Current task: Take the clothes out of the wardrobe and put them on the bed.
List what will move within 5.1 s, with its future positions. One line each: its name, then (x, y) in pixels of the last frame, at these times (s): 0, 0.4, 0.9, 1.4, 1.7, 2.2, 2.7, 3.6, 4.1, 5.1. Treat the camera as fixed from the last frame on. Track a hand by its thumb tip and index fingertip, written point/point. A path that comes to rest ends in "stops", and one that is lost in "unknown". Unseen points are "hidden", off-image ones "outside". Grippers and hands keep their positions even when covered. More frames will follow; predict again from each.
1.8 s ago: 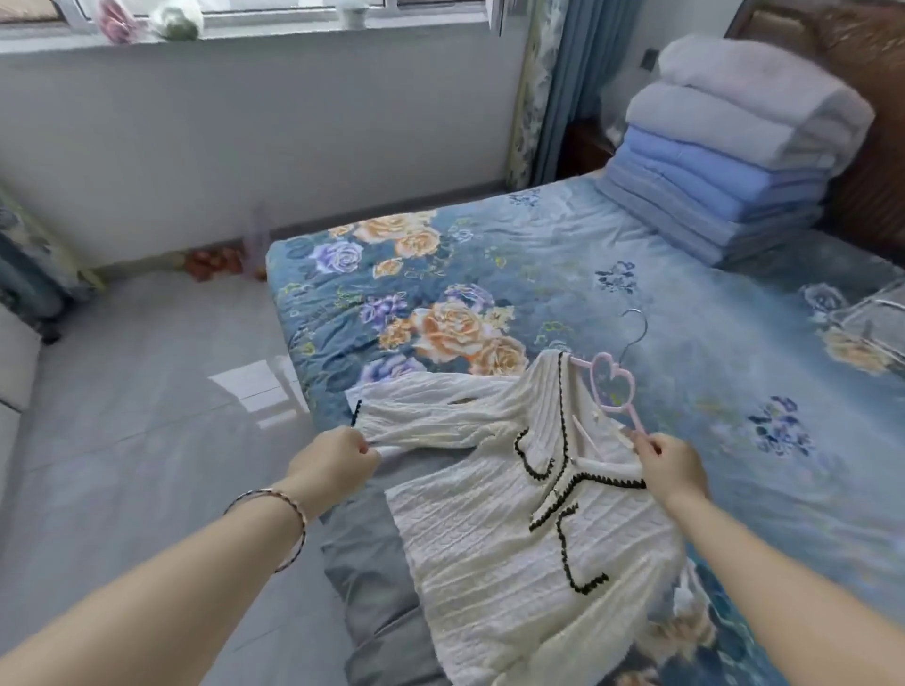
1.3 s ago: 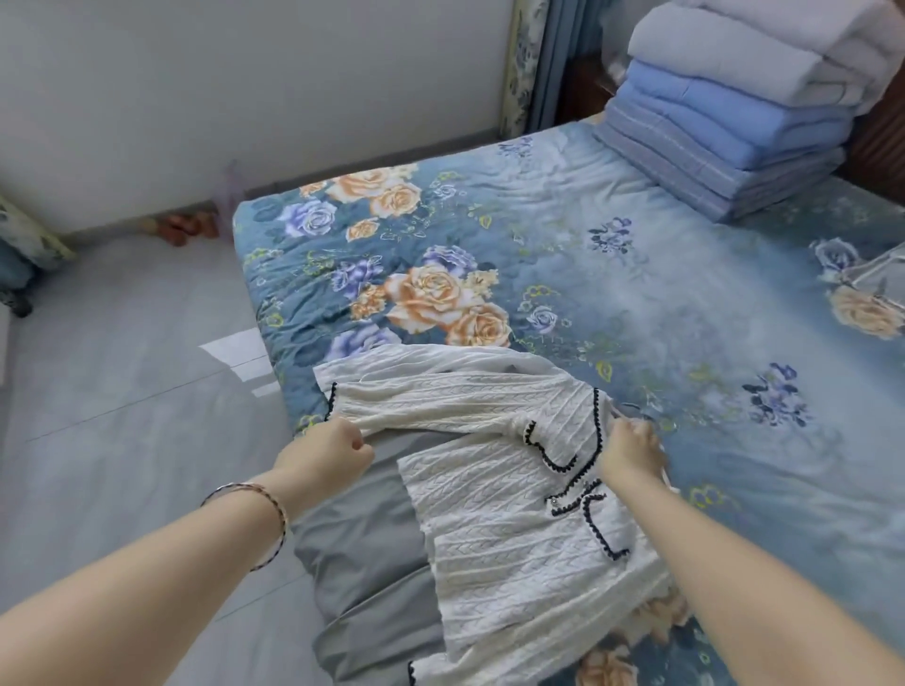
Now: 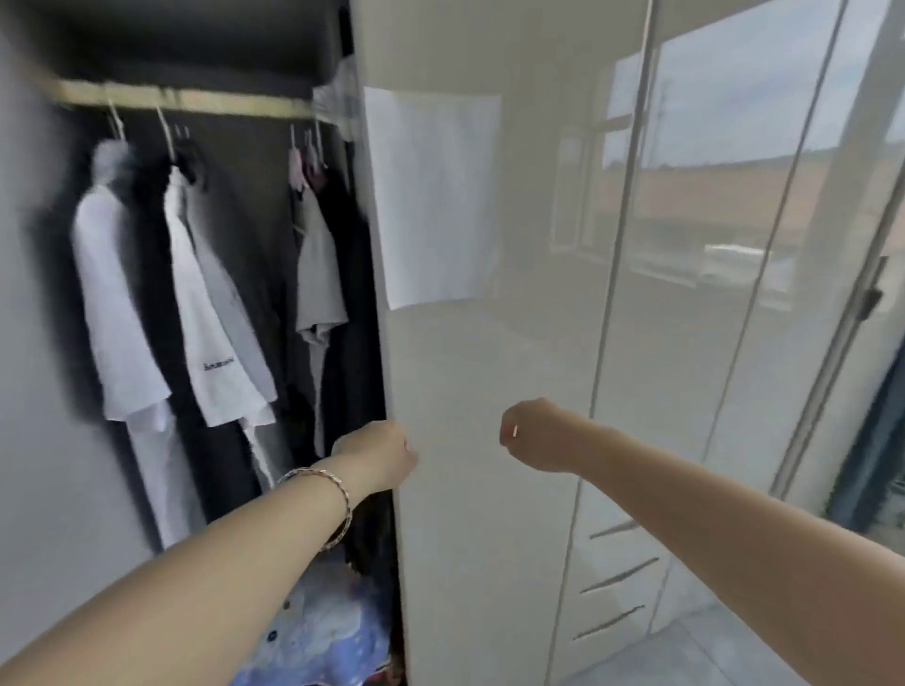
gray T-shirt on pink bow hanger: (317, 276) (317, 276) (299, 276) (288, 263) (328, 337) (493, 591) outside hidden hidden hidden
left hand: (402, 449)/(399, 462) (207, 330)/(202, 335) (190, 288)/(177, 286) (219, 288)/(209, 295) (244, 337)/(238, 352) (435, 474)/(426, 492) outside unknown
right hand: (512, 436)/(503, 443) (302, 268)/(290, 281) (310, 204)/(315, 199) (281, 171)/(289, 178) (324, 249)/(330, 257) (558, 490)/(559, 498) unknown

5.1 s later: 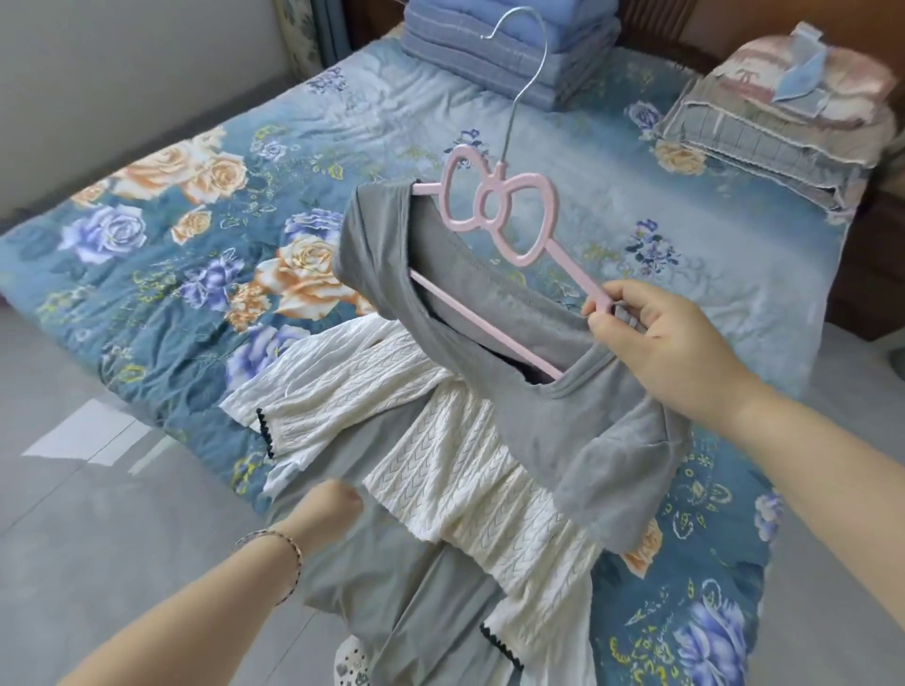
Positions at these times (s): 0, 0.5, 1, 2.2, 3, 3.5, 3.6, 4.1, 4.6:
gray T-shirt on pink bow hanger: (544, 410) (455, 443) (469, 438) hidden hidden hidden hidden hidden hidden
left hand: (353, 505)/(356, 517) (341, 482)/(345, 490) (388, 437)/(397, 446) unknown
right hand: (573, 312)/(580, 323) (570, 338)/(564, 339) (585, 369)/(597, 348) unknown

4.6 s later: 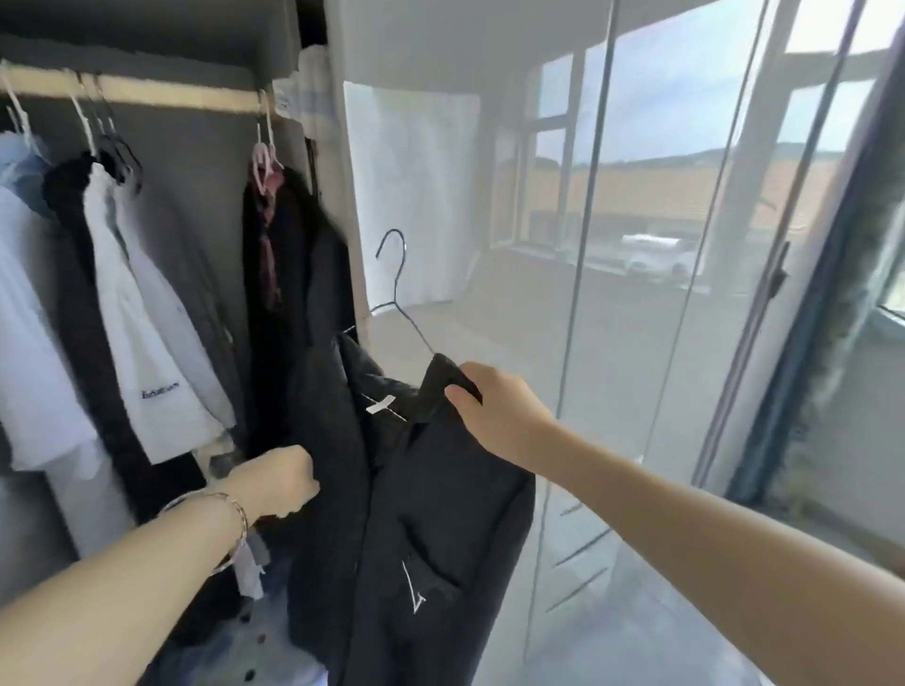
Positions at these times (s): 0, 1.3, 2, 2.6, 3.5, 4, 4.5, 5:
left hand: (309, 471)/(302, 483) outside unknown

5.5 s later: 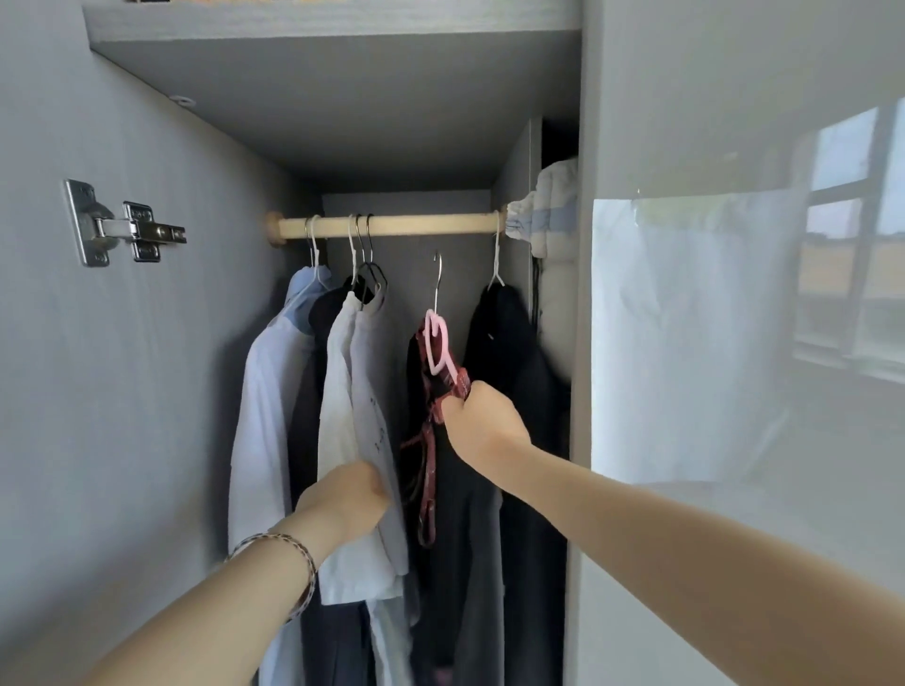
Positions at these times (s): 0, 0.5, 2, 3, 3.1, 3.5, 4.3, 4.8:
black top with red plaid trim: (455, 530) outside hidden hidden hidden hidden hidden hidden
black leather jacket: (526, 467) (526, 467) (526, 467) (526, 467) (526, 467) (526, 467) (526, 467) (513, 452)
left hand: (365, 494)/(369, 508) outside unknown
right hand: (453, 396)/(453, 415) outside unknown

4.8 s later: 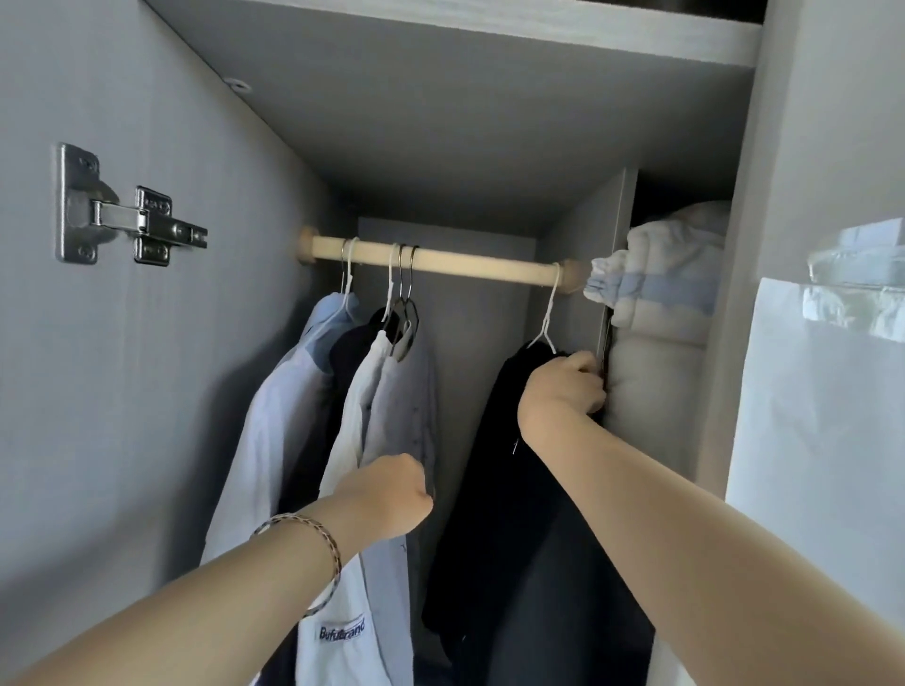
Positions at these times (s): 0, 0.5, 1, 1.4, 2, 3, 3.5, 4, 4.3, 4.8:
black leather jacket: (537, 545) (512, 519) (516, 519) (518, 608) outside hidden hidden hidden hidden hidden
left hand: (415, 491)/(406, 506) (379, 490)/(379, 506) (354, 516)/(345, 525) (364, 573)/(375, 587) outside unknown
right hand: (559, 384)/(572, 368) (534, 365)/(534, 367) (548, 326)/(550, 324) (542, 405)/(527, 408) outside unknown

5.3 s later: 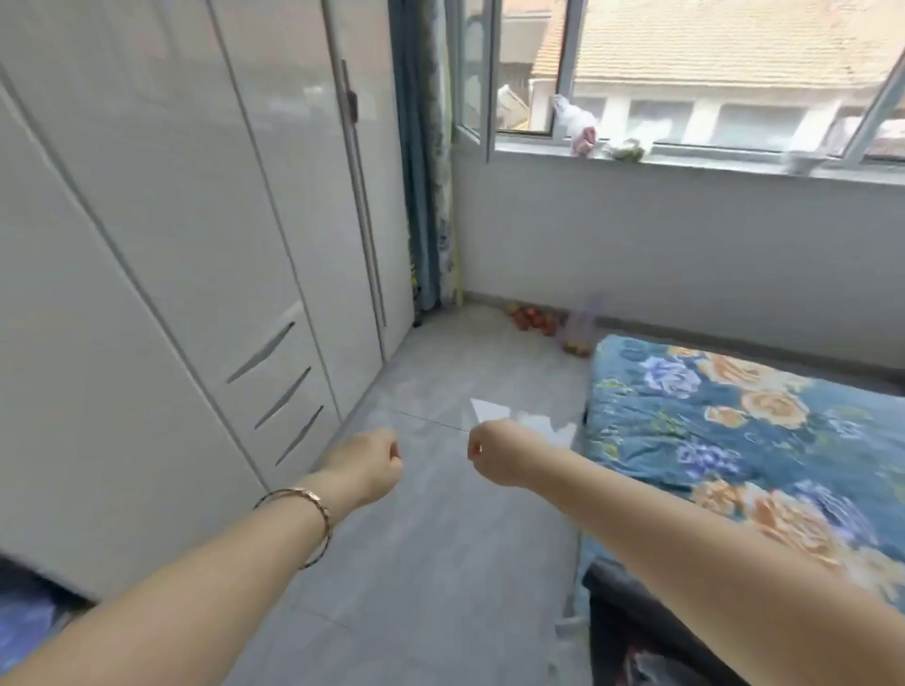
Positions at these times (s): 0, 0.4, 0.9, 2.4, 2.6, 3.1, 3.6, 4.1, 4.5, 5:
light gray speckled top: outside outside outside outside outside (40, 556) (463, 613) outside outside outside
left hand: (391, 451)/(396, 456) outside outside outside outside outside (370, 531)/(369, 538) (556, 582)/(552, 589) (724, 672)/outside outside
right hand: (483, 448)/(475, 455) (12, 374)/(28, 381) outside outside outside (4, 421)/outside (481, 559)/(503, 600) outside outside outside

